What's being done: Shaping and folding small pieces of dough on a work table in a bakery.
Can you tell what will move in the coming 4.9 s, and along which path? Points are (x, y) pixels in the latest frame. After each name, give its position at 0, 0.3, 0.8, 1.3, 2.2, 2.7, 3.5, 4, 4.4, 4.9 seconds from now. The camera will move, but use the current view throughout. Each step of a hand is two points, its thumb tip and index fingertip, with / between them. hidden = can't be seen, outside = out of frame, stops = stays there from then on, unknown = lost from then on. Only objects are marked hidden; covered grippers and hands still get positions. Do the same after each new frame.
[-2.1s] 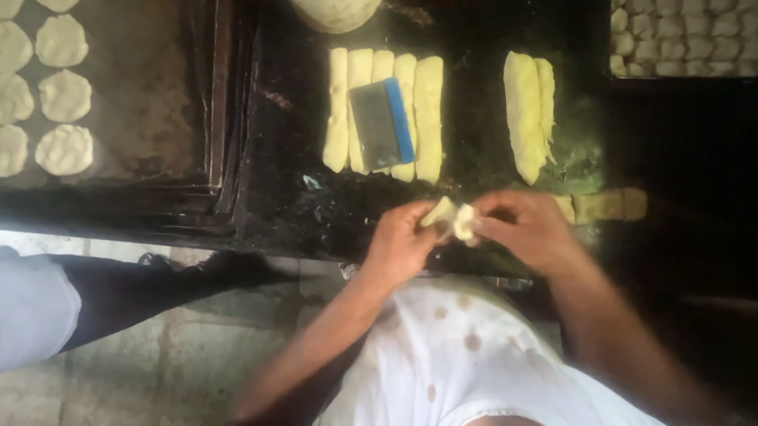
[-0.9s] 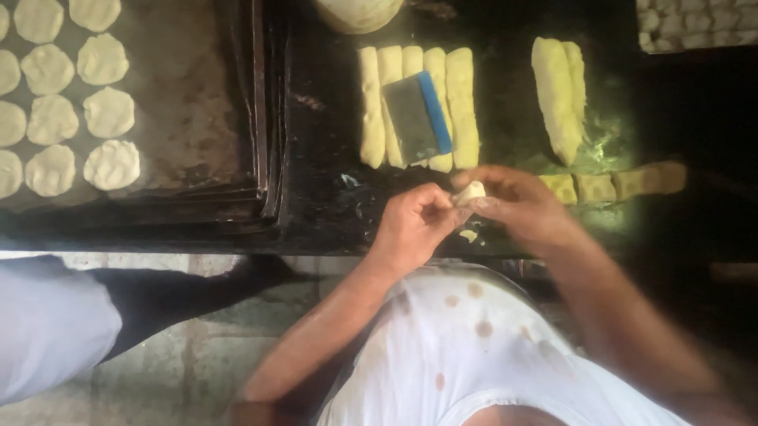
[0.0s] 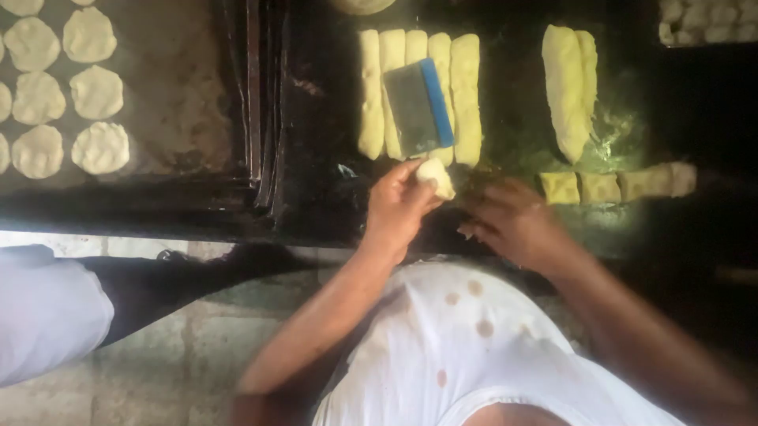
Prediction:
small dough piece: (435, 178) (438, 190) (476, 193) (530, 194) outside hidden hidden hidden hidden hidden
small dough piece: (559, 187) (559, 187) (559, 187) (559, 187) (559, 187) (559, 187) (559, 187) (559, 187) (559, 187) (518, 202)
left hand: (436, 182)/(436, 161) (444, 197)/(441, 176) (478, 205)/(480, 185) (498, 203)/(498, 159) (488, 155)/(489, 140) (485, 156)/(485, 139) (490, 159)/(489, 143) (492, 155)/(490, 147) (495, 170)/(493, 157) (509, 214)/(504, 191)
right hand: (468, 225)/(465, 204) (485, 241)/(478, 225) (489, 225)/(494, 212) (559, 194)/(557, 184) outside outside outside outside (591, 149)/(586, 145) (530, 206)/(534, 180)

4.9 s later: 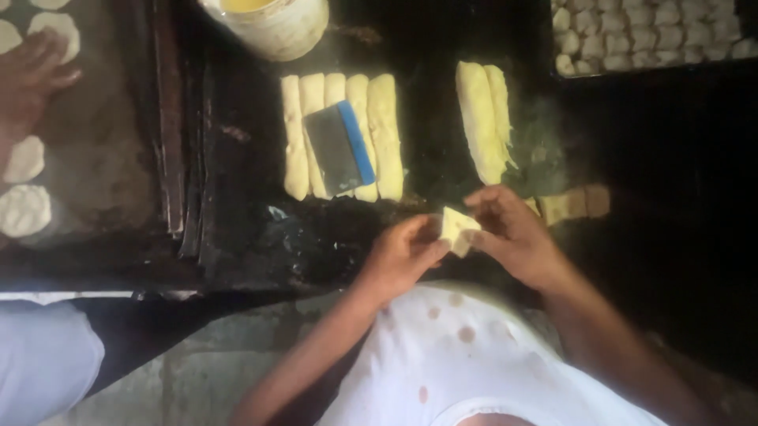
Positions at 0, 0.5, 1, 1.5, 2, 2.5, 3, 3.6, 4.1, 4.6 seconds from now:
small dough piece: (458, 231) (443, 241) (465, 239) (459, 238) (459, 233) (687, 12) hidden hidden hidden hidden
small dough piece: (553, 209) (553, 209) (553, 209) (553, 209) (553, 209) (553, 209) (553, 209) (553, 209) (553, 209) (532, 214)
left hand: (446, 247)/(443, 222) (429, 230)/(451, 227) (464, 258)/(459, 250) (453, 241)/(466, 224) (458, 238)/(460, 226) (431, 201)/(439, 185) (437, 200)/(444, 185) (443, 198)/(447, 184) (446, 199)/(444, 186) (453, 222)/(453, 206)
right hand: (467, 236)/(470, 209) (452, 261)/(453, 236) (471, 242)/(465, 226) (462, 271)/(467, 244) (472, 231)/(458, 204) (681, 60)/(691, 60) outside outside outside (546, 209)/(552, 194)

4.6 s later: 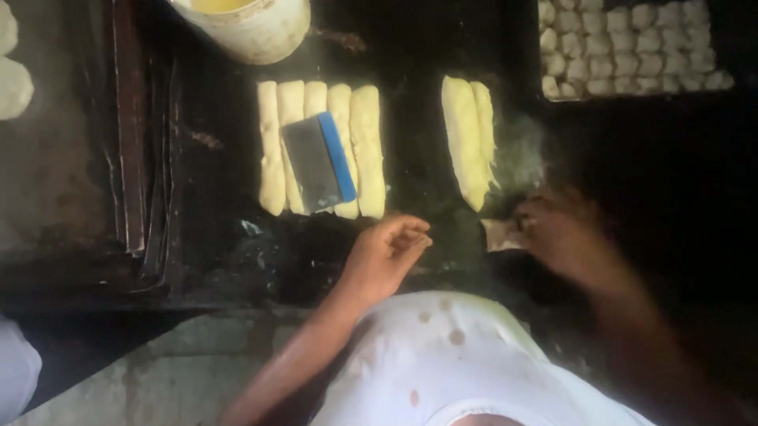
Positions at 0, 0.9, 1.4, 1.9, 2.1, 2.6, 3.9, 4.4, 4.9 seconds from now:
small dough piece: (502, 234) (441, 268) (435, 286) (375, 261) (353, 260) (340, 261) (392, 268) (444, 233) (463, 195)
left hand: (425, 243)/(424, 227) (427, 270)/(430, 256) (435, 288)/(434, 270) (381, 268)/(390, 247) (356, 268)/(363, 250) (344, 268)/(350, 248) (359, 259)/(361, 220) (341, 251)/(350, 242) (369, 243)/(375, 234)
right hand: (516, 230)/(522, 215) (450, 262)/(445, 254) (445, 265)/(443, 263) (472, 228)/(462, 218) (504, 182)/(505, 162) (487, 223)/(484, 216) (407, 268)/(409, 255) (468, 233)/(474, 218) (480, 185)/(467, 185)

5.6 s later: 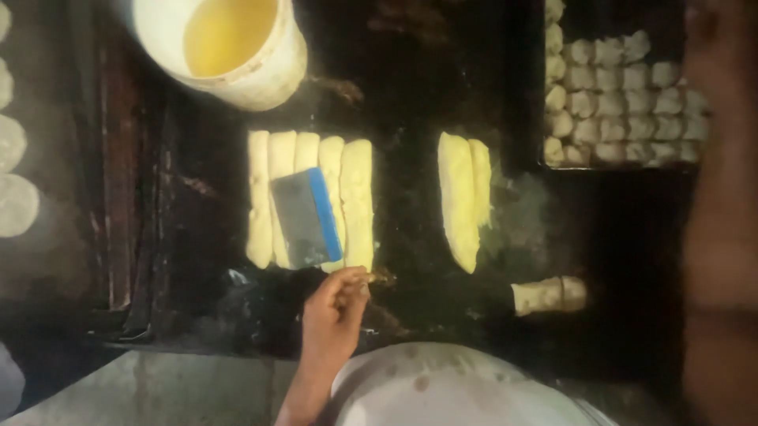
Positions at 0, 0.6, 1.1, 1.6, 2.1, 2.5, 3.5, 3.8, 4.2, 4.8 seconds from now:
small dough piece: (537, 296) (537, 296) (537, 296) (516, 325) (408, 345) (413, 361) (427, 334) (433, 340) (433, 323) (419, 298)
left hand: (366, 291)/(364, 275) (374, 286)/(372, 268) (372, 308)/(373, 287) (402, 342)/(407, 322) (404, 333)/(422, 328) (402, 368)/(407, 353) (411, 346)/(400, 344) (430, 358)/(424, 318) (437, 339)/(439, 322) (418, 313)/(413, 278)
right hand: (685, 21)/(680, 6) (643, 28)/(650, 14) (677, 150)/(683, 133) (524, 338)/(524, 323) (413, 376)/(424, 351) (422, 348)/(417, 334) (476, 306)/(483, 269) (442, 330)/(443, 316) (438, 367)/(440, 367) (463, 358)/(458, 331)

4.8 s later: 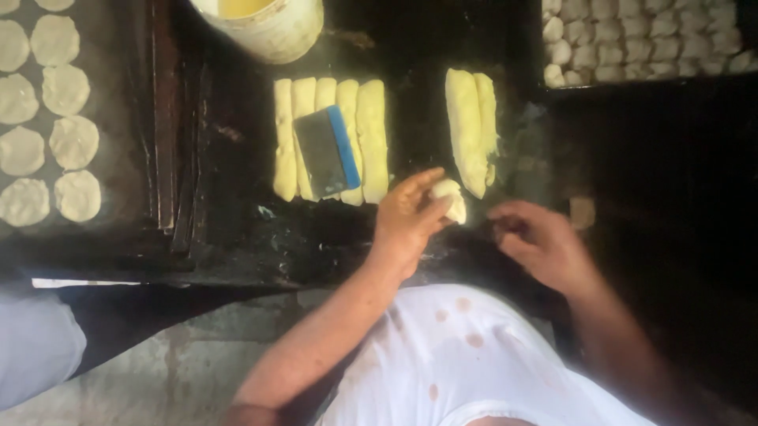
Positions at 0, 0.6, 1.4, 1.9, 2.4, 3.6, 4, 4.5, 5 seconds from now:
small dough piece: (449, 200) (462, 208) (550, 153) (550, 153) (555, 121) hidden hidden hidden hidden
small dough piece: (582, 212) (582, 212) (582, 212) (582, 212) (582, 212) (582, 212) (579, 207) (440, 216) (421, 201)
left hand: (448, 201)/(441, 174) (455, 207)/(452, 193) (440, 200)/(434, 175) (441, 203)/(437, 186) (431, 194)/(430, 180) (420, 188)/(420, 178) (438, 210)/(440, 203) (437, 214)/(444, 204) (426, 216)/(419, 189)
right hand: (496, 245)/(490, 221) (471, 221)/(475, 212) (612, 136)/(606, 122) (630, 135)/(636, 114) (562, 121)/(568, 90) outside (588, 209)/(578, 200) (500, 218)/(497, 209) (506, 178)/(505, 159)

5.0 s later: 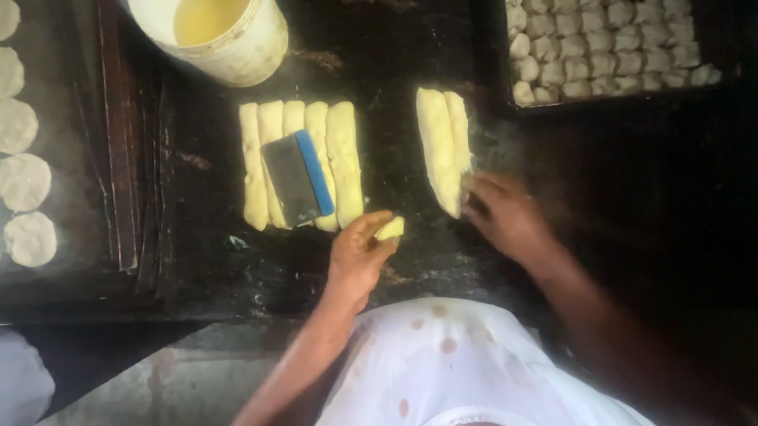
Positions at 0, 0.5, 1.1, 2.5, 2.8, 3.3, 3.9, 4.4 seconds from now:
small dough piece: (390, 228) (386, 236) (406, 237) (429, 238) (422, 223) (385, 211) (392, 206) (401, 210)
left hand: (397, 242)/(389, 214) (391, 241)/(391, 230) (394, 249)/(385, 203) (419, 255)/(407, 237) (409, 239)/(421, 223) (390, 224)/(387, 201) (393, 220)/(393, 204) (404, 222)/(408, 209)
right hand: (475, 200)/(472, 182) (459, 175)/(454, 169) (417, 237)/(418, 223) (433, 245)/(427, 234) (427, 261)/(417, 233) (462, 182)/(456, 164) (443, 242)/(429, 229) (411, 238)/(411, 229)

